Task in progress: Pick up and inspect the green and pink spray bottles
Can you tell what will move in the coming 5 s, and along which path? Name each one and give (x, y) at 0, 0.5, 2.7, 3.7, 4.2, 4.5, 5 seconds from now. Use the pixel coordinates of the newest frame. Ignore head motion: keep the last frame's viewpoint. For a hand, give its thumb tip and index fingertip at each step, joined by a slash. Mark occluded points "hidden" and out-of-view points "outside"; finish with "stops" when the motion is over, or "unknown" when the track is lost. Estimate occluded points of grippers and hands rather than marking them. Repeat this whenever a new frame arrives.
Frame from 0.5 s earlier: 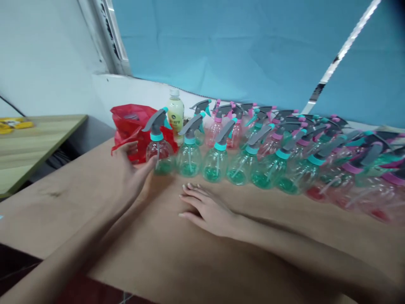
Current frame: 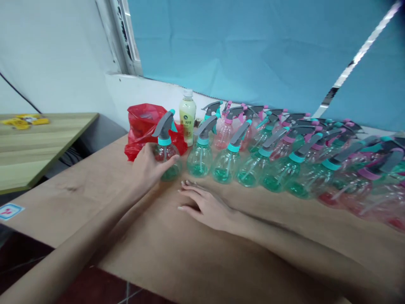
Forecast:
green spray bottle with grey trigger head: (166, 154) hidden (349, 199) (347, 199) (344, 198) (341, 198) (347, 199)
right hand: (181, 210)/(179, 192) (219, 249)/(219, 189) (329, 227)/(311, 204) stops

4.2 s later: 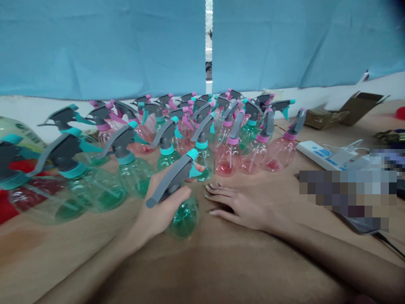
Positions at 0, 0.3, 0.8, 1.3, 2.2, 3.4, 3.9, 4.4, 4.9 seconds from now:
left hand: (187, 187)/(198, 168) (187, 186)/(197, 185) (188, 185)/(193, 189) (190, 183)/(196, 161) (190, 184)/(195, 167) (190, 186)/(198, 178) (191, 186)/(200, 176) (189, 186)/(198, 178) (192, 181)/(197, 162)

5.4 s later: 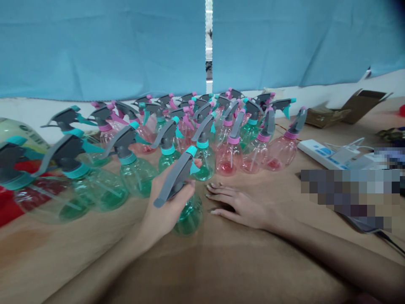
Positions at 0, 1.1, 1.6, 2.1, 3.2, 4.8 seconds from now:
left hand: (193, 180)/(198, 162) (194, 186)/(202, 178) unknown

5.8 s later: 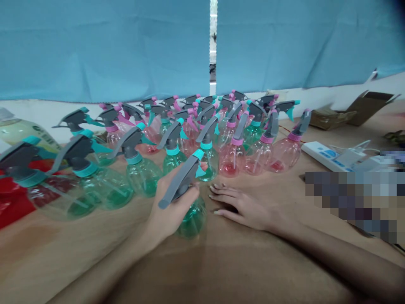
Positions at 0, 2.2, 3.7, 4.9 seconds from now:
green spray bottle with grey trigger head: (189, 203) hidden (95, 247) (3, 218)
green spray bottle with grey trigger head: (53, 190) (53, 190) (53, 190) (50, 208)
right hand: (218, 215)/(210, 197) (219, 215)/(209, 197) (140, 230)/(143, 214) (23, 224)/(57, 193)

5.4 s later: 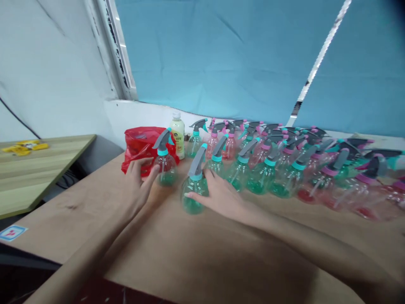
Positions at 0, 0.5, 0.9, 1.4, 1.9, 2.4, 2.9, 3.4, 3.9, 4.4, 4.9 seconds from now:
green spray bottle with grey trigger head: (195, 187) (246, 212) (279, 210) (288, 200) (289, 198) stops
left hand: (160, 167)/(156, 161) (266, 194)/(256, 175) (298, 189)/(298, 178) (295, 183)/(306, 171) (291, 186)/(304, 174) (292, 185)/(302, 178) (291, 183)/(297, 184) (294, 183)/(302, 175) (292, 182)/(301, 170) (293, 182)/(303, 170) (295, 183)/(307, 170)
right hand: (189, 194)/(199, 175) (238, 224)/(239, 198) (286, 232)/(276, 200) (292, 217)/(279, 205) (293, 217)/(280, 203) (292, 218)/(280, 204) (293, 218)/(280, 203) (293, 218)/(280, 203) stops

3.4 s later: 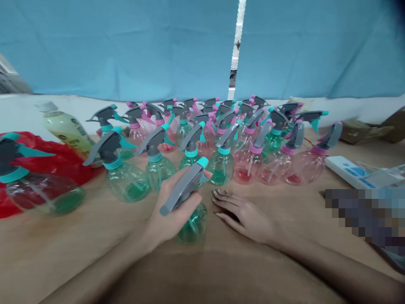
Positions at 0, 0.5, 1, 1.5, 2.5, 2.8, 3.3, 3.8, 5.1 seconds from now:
left hand: (199, 191)/(211, 175) (198, 188)/(209, 170) (199, 189)/(210, 169) (200, 190)/(212, 170) (198, 190)/(210, 176) (199, 191)/(208, 187) (198, 186)/(211, 170) (200, 186)/(209, 169) (198, 188)/(210, 179)

